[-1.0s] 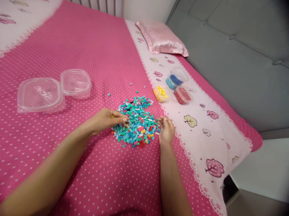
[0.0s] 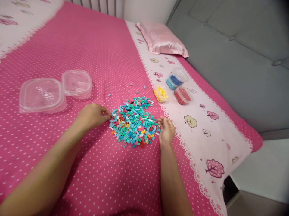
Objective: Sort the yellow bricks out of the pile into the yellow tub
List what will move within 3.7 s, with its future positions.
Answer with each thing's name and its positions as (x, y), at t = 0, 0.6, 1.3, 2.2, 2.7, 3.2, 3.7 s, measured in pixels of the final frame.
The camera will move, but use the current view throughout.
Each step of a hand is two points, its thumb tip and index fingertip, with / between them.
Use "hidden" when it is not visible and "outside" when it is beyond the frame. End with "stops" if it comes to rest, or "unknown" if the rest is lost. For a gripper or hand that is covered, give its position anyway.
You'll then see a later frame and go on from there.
handful of yellow bricks: hidden hidden hidden (118, 107) (158, 84) (168, 91) (168, 91)
left hand: (110, 117)/(110, 117) (120, 121)/(119, 120) (122, 111)/(123, 113) (113, 97)/(124, 93) (148, 74)/(157, 73) (160, 63)/(167, 70) (144, 69)/(145, 68)

